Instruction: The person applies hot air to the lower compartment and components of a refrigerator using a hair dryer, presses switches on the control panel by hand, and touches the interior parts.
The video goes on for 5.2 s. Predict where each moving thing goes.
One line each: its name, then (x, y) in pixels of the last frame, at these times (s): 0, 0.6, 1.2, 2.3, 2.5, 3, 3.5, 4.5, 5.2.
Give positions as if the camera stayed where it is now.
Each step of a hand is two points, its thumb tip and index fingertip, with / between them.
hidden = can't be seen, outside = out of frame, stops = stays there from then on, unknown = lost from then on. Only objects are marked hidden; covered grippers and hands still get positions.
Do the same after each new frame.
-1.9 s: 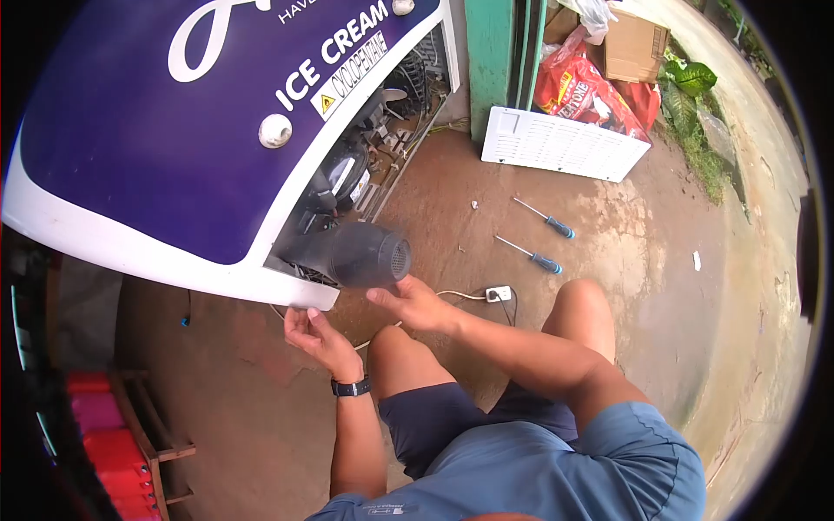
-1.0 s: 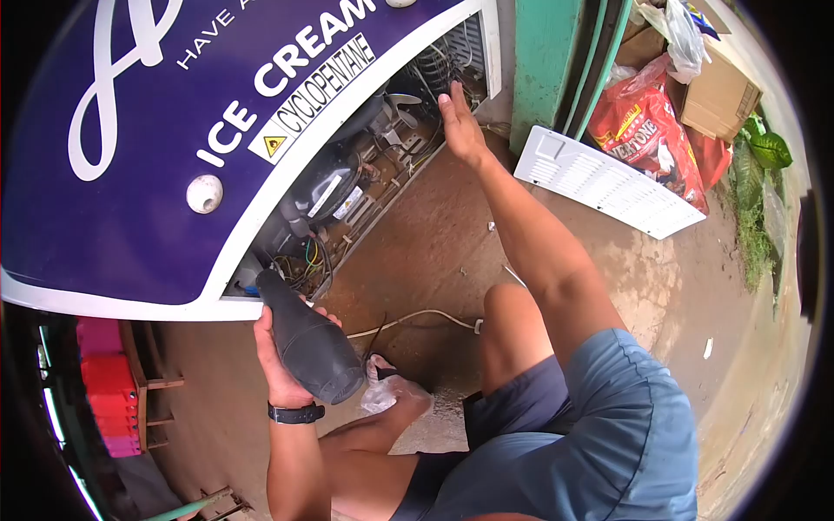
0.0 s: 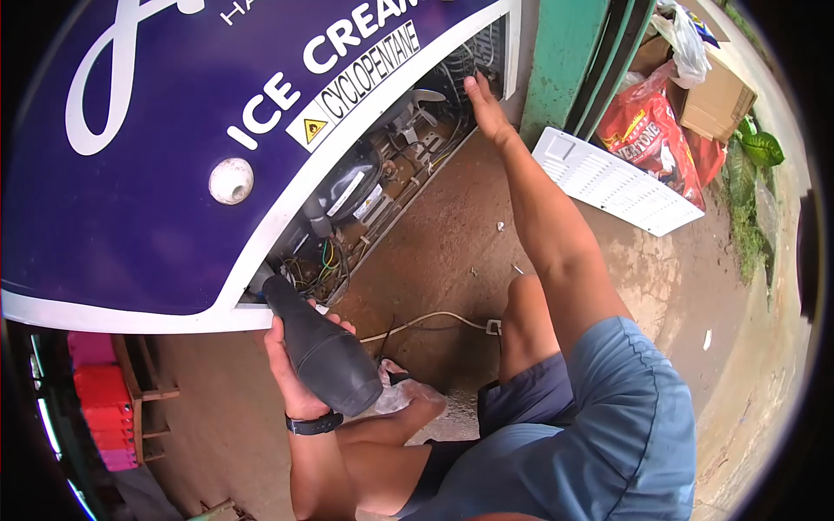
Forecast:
black hair dryer: (326, 354) (349, 331) (373, 288) (344, 285) (342, 291) (338, 306) (337, 334) (364, 261) (358, 263)
left hand: (271, 320)/(315, 303) (287, 305)/(340, 298) (318, 297)/(350, 299) (233, 320)/(230, 291) (228, 323)/(231, 294) (235, 322)/(232, 291) (237, 329)/(234, 297) (248, 332)/(247, 295) (258, 327)/(235, 297)

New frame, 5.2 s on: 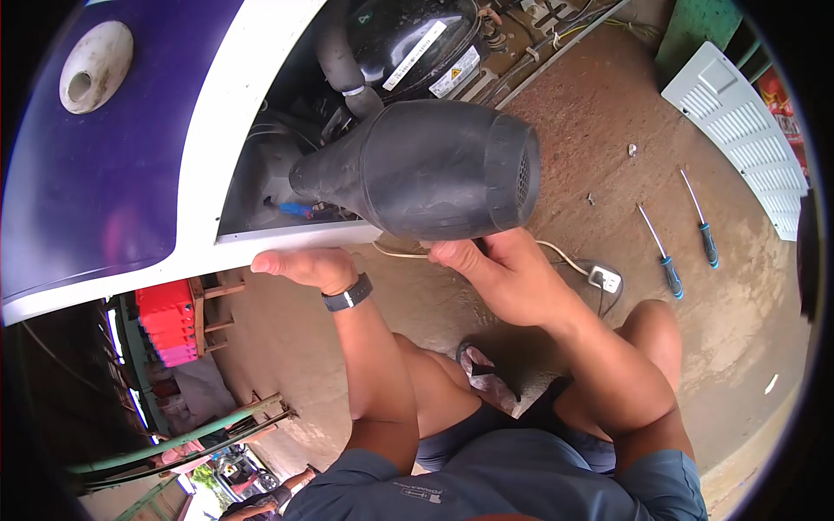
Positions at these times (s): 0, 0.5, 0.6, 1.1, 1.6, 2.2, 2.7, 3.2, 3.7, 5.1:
black hair dryer: (424, 171) (403, 199) (401, 202) (397, 209) (413, 234) (490, 237) (506, 222) (506, 189) (491, 197) (481, 200)
left hand: (254, 270)/(249, 213) (258, 271)/(249, 226) (257, 270)/(256, 217) (259, 271)/(250, 223) (253, 271)/(258, 219) (276, 256)/(246, 230) (286, 238)/(250, 220) (282, 245)/(251, 221) stops
right hand: (435, 247)/(427, 227) (417, 272)/(407, 241) (419, 273)/(410, 241) (416, 284)/(408, 247) (432, 299)/(422, 277) (499, 293)/(474, 253) (517, 274)/(493, 246) (503, 261)/(490, 245) (503, 261)/(490, 255) (483, 260)/(476, 246)

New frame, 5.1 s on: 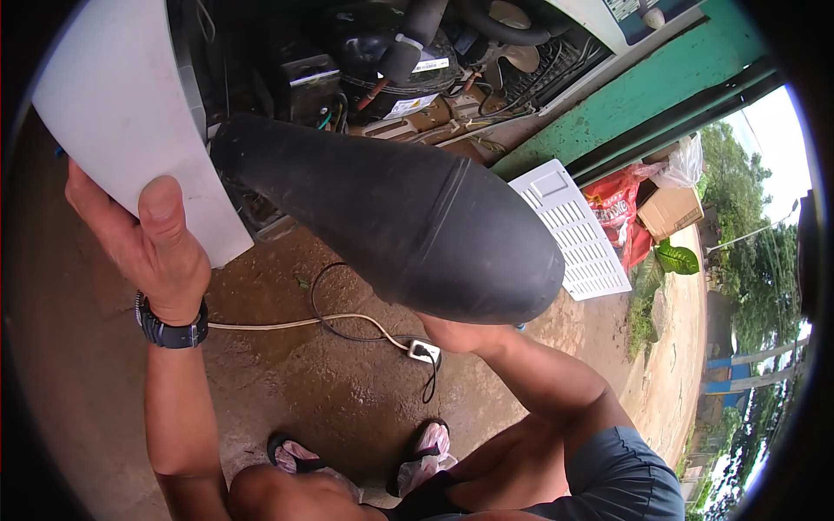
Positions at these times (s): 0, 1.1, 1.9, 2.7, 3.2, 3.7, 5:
black hair dryer: (414, 225) (404, 224) (396, 237) (418, 166) (396, 183) (382, 133) (391, 131)
left hand: (156, 183)/(99, 134) (156, 184)/(92, 132) (154, 187)/(93, 130) (183, 105)/(101, 89) (142, 177)/(122, 124) (147, 170)/(149, 119) (132, 172)/(164, 125)
right hand: (404, 295)/(391, 280) (395, 303)/(380, 285) (388, 323)/(374, 291) (444, 249)/(395, 236) (425, 273)/(385, 248) (422, 240)/(364, 193) (430, 246)/(374, 210)

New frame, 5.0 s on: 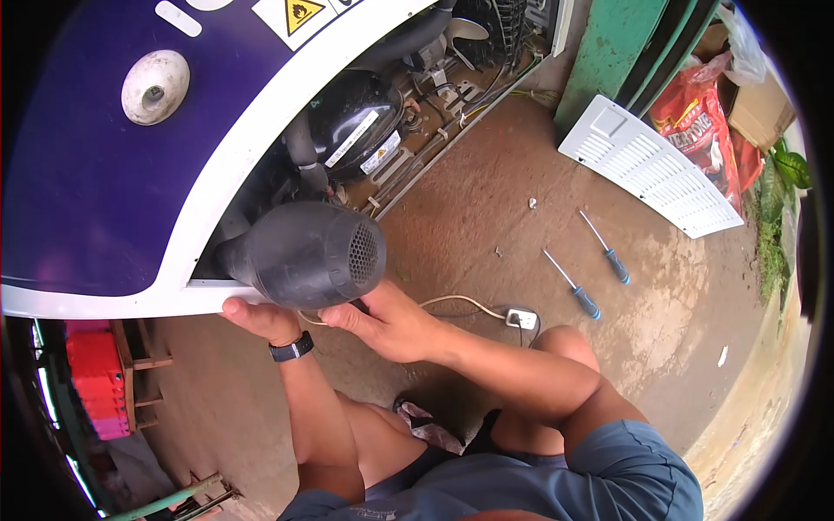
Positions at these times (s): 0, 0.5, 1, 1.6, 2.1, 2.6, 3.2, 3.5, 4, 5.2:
black hair dryer: (302, 255) (304, 257) (309, 258) (311, 252) (310, 255) (318, 253) (316, 258) (314, 262) (310, 269) (315, 295)
left hand: (225, 307)/(235, 259) (223, 310)/(230, 261) (226, 311)/(221, 263) (224, 310)/(214, 263) (226, 308)/(218, 263) (228, 312)/(215, 270) (228, 312)/(222, 271) (228, 310)/(214, 268) (228, 311)/(219, 268) (246, 291)/(286, 252)
right hand: (325, 315)/(317, 291) (327, 318)/(316, 287) (332, 318)/(321, 288) (335, 310)/(325, 281) (333, 313)/(323, 284) (334, 313)/(326, 290) (331, 317)/(322, 296) (330, 321)/(321, 299) (330, 326)/(322, 302) (556, 28)/(538, 30)

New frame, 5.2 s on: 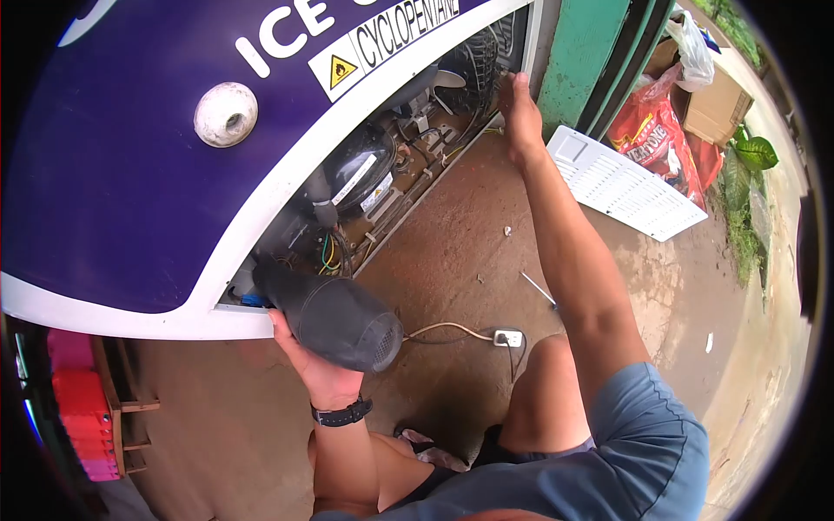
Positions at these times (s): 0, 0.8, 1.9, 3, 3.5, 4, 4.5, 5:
black hair dryer: (332, 317) (337, 316) (355, 296) (331, 293) (330, 296) (330, 296) (329, 295) (350, 273)
left hand: (268, 315)/(303, 279) (273, 315)/(315, 277) (272, 314)/(320, 274) (231, 345)/(230, 294) (228, 346)/(235, 294) (230, 344)/(231, 295) (234, 347)/(230, 296) (214, 354)/(215, 302)
right hand: (523, 74)/(506, 75) (499, 62)/(492, 77) (390, 337)/(377, 322) (364, 340)/(350, 309) (364, 338)/(353, 319) (365, 340)/(350, 307) (361, 339)/(353, 317) (371, 329)/(365, 313)

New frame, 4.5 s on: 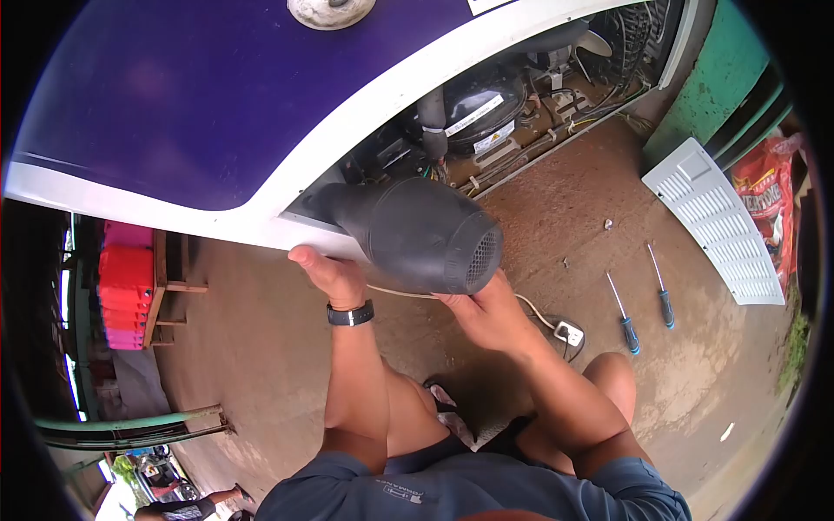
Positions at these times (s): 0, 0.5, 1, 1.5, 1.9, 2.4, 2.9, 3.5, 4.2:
black hair dryer: (414, 233) (444, 216) (420, 206) (401, 219) (387, 223) (395, 223) (400, 224) (406, 220) (413, 217)
left hand: (291, 262)/(304, 205) (268, 262)/(286, 208) (270, 248)/(294, 208) (266, 247)/(286, 210) (248, 235)/(276, 197) (248, 233)/(279, 194) (250, 232)/(278, 192) stops
right hand: (433, 291)/(433, 264) (448, 283)/(446, 264) (426, 275)/(432, 238) (403, 284)/(418, 238) (386, 286)/(412, 241) (393, 284)/(417, 242) (396, 284)/(420, 240) unknown

